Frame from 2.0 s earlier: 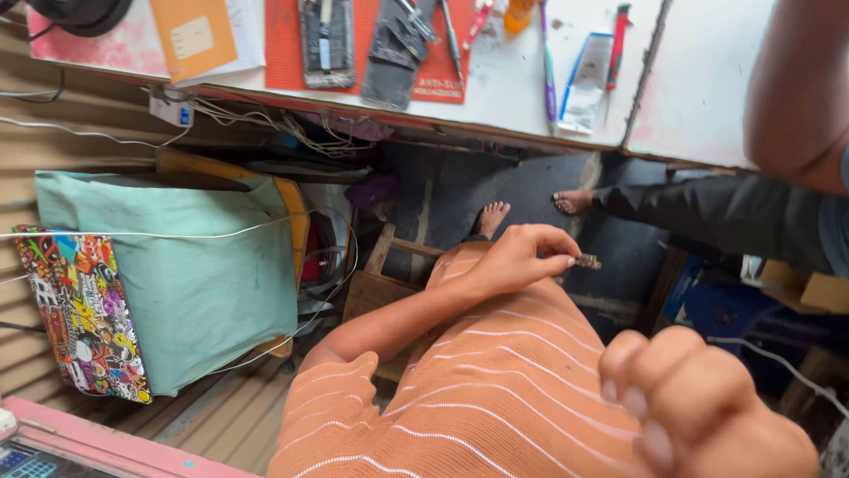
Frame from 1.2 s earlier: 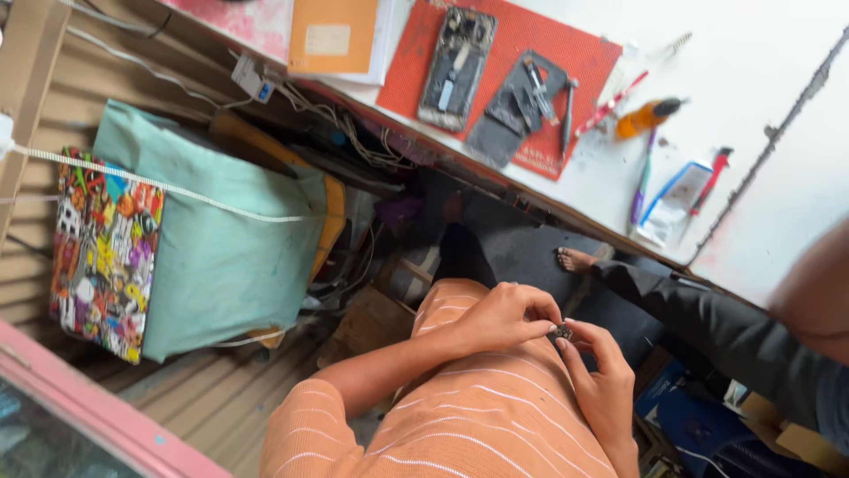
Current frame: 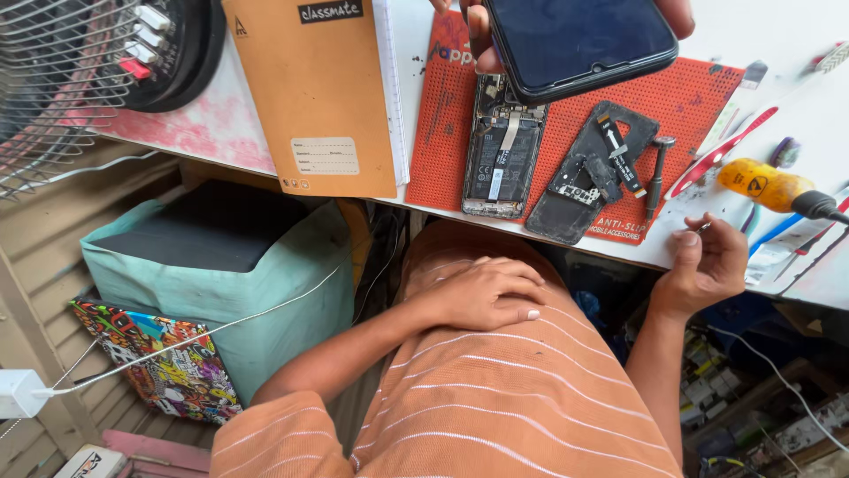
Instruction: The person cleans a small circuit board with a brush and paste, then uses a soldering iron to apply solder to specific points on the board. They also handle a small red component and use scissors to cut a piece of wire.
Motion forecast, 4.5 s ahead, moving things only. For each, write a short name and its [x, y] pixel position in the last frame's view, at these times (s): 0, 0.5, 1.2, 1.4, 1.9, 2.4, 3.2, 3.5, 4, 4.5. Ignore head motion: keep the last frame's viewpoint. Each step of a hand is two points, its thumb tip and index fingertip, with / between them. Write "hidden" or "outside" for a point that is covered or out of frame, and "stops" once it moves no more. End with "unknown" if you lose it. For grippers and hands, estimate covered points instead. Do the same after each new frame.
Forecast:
left hand: [535, 318]/[544, 302] [548, 310]/[560, 309] [650, 467]/outside [704, 461]/outside [649, 422]/[630, 415] outside [398, 343]/[403, 353] [418, 404]/[423, 412] [449, 388]/[456, 389] [462, 367]/[467, 362]
right hand: [700, 198]/[725, 184] [699, 206]/[722, 192] [691, 217]/[705, 207] [692, 219]/[712, 204] [698, 215]/[712, 205] [703, 219]/[720, 210] [713, 204]/[733, 190] [709, 209]/[729, 194] [706, 212]/[725, 198] [713, 212]/[733, 198]

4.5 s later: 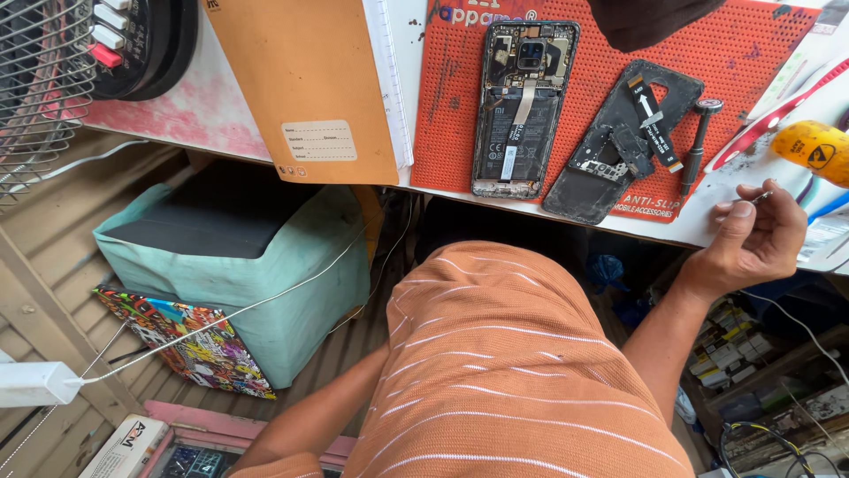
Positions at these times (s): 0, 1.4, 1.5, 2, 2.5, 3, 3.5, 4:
small circuit board: [760, 198] [758, 200] [759, 200] [756, 192] [731, 186] [711, 183] [708, 186] [704, 177]
left hand: [479, 341]/[484, 335] [475, 320]/[478, 299] [472, 310]/[475, 289] [458, 305]/[460, 274] [451, 235]/[448, 227] [465, 157]/[441, 108] [478, 124]/[458, 71] [490, 163]/[465, 117]
right hand: [761, 181]/[786, 164] [755, 186]/[774, 174] [753, 188]/[777, 172] [750, 179]/[768, 168] [725, 160]/[755, 147] [695, 157]/[750, 131] [596, 204]/[612, 190] [693, 160]/[727, 149]

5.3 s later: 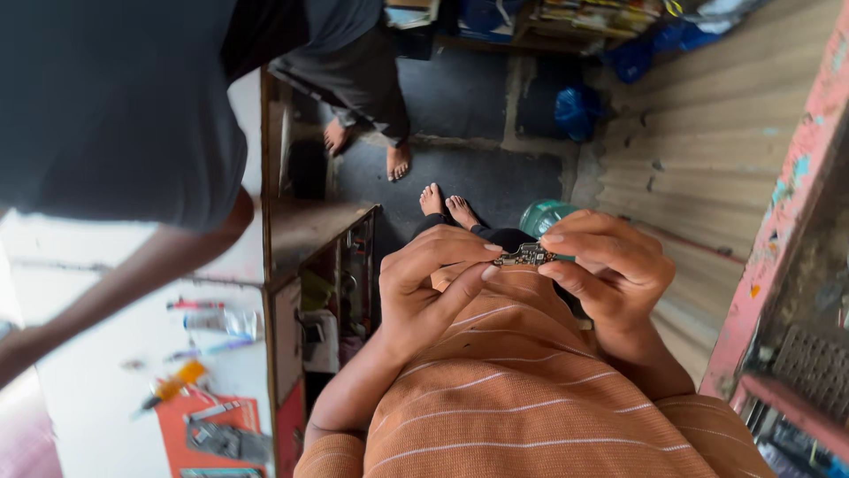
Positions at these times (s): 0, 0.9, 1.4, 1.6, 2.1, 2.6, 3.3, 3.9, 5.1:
small circuit board: [527, 255] [751, 166] [834, 83] outside outside stops
black tweezers: hidden hidden hidden hidden [790, 216] [812, 262] [799, 266] [804, 230] [778, 182]
small round paste tin: hidden hidden outside outside outside outside outside outside [814, 128]
left hand: [492, 267]/[486, 250] [705, 168]/[730, 143] [766, 84]/[787, 70] [799, 74]/[815, 58] [830, 12]/outside outside outside outside [777, 135]/outside
right hand: [540, 268]/[554, 238] [704, 204]/[733, 188] [804, 180]/outside [781, 195]/[835, 178] [756, 233]/[805, 224] [789, 246]/[814, 257] [774, 252]/[803, 262] [780, 223]/[789, 216] [739, 173]/[746, 150]

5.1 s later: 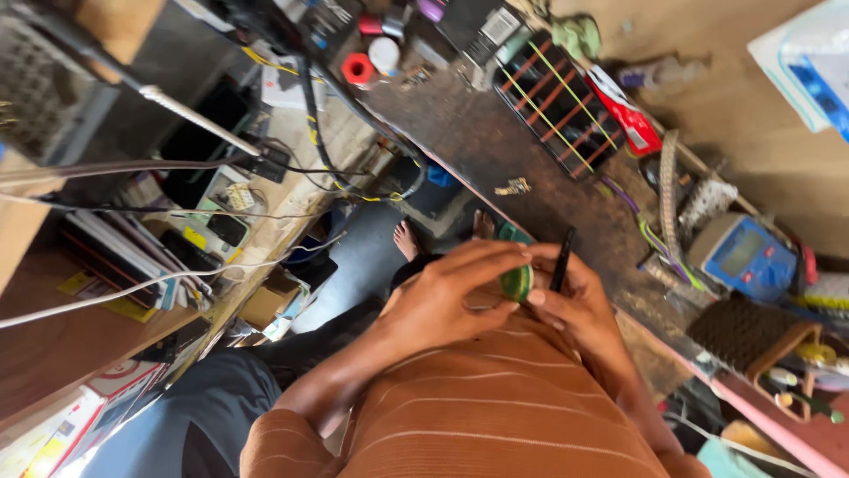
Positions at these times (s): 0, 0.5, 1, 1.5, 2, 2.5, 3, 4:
black tweezers: [562, 262] [551, 272] [515, 297] [513, 300] [516, 300] [559, 261] [578, 259] [619, 299]
green round tin lid: [515, 278] [511, 279] [489, 294] [485, 303] [483, 303] [425, 165] [427, 117] [428, 116]
small round paste tin: [524, 280] [518, 283] [497, 297] [493, 307] [496, 305] [524, 258] [545, 251] [519, 250]
left hand: [512, 308]/[526, 257] [504, 308]/[516, 257] [491, 320]/[496, 274] [487, 330]/[489, 286] [486, 331]/[485, 285] [439, 187]/[413, 143] [427, 148]/[402, 110] [516, 284]/[509, 223]
right hand: [534, 292]/[525, 253] [524, 292]/[517, 251] [504, 309]/[499, 277] [504, 318]/[493, 281] [511, 316]/[493, 283] [550, 266]/[525, 235] [570, 264]/[548, 227] [626, 320]/[616, 288]

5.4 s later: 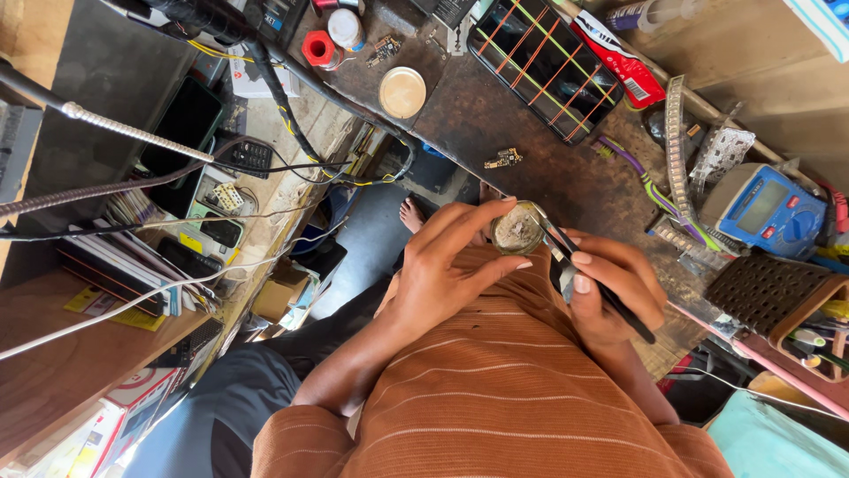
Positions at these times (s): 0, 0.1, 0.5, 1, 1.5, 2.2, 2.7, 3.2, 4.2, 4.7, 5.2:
small circuit board: [503, 158] [503, 158] [503, 158] [502, 160] [541, 212] [565, 246] [570, 247] [573, 248] stops
black tweezers: [593, 276] [606, 271] [630, 239] [638, 235] [618, 282] [609, 333] [611, 331] [612, 332] [611, 324] stops
small round paste tin: [517, 228] [517, 228] [446, 114] [452, 110] stops
left hand: [521, 260]/[509, 198] [519, 261]/[507, 200] [462, 135]/[426, 91] [494, 175]/[483, 157] [511, 229]/[515, 203] [536, 274]/[550, 234] [541, 276]/[555, 236] [544, 279]/[557, 240] stops
right hand: [581, 273]/[581, 254] [599, 272]/[595, 253] [638, 240]/[630, 224] [643, 237]/[644, 219] [596, 280]/[611, 265] [576, 326]/[595, 305] [581, 324]/[597, 302] [580, 325]/[596, 303] [580, 307]/[606, 298] [578, 303]/[610, 297] [577, 300]/[607, 297]

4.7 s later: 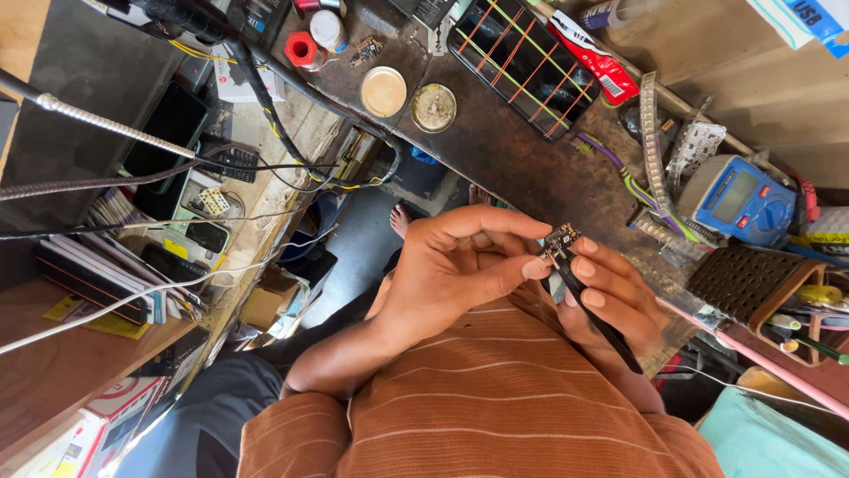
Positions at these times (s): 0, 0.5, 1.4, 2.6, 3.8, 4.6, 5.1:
small circuit board: [558, 242] [558, 243] [563, 246] [566, 249] [564, 245] [552, 234] [503, 168]
black tweezers: [596, 312] [596, 313] [611, 321] [614, 324] [610, 317] [643, 299] [640, 226]
left hand: [533, 272]/[543, 230] [532, 273]/[542, 231] [528, 271]/[544, 236] [531, 275]/[548, 239] [531, 274]/[546, 237] [523, 259]/[536, 220] [492, 178]/[494, 164]
right hand: [563, 295]/[594, 287] [562, 292]/[590, 287] [573, 306]/[607, 294] [575, 309]/[601, 298] [572, 306]/[601, 293] [619, 284]/[655, 273] [608, 217]/[643, 199]

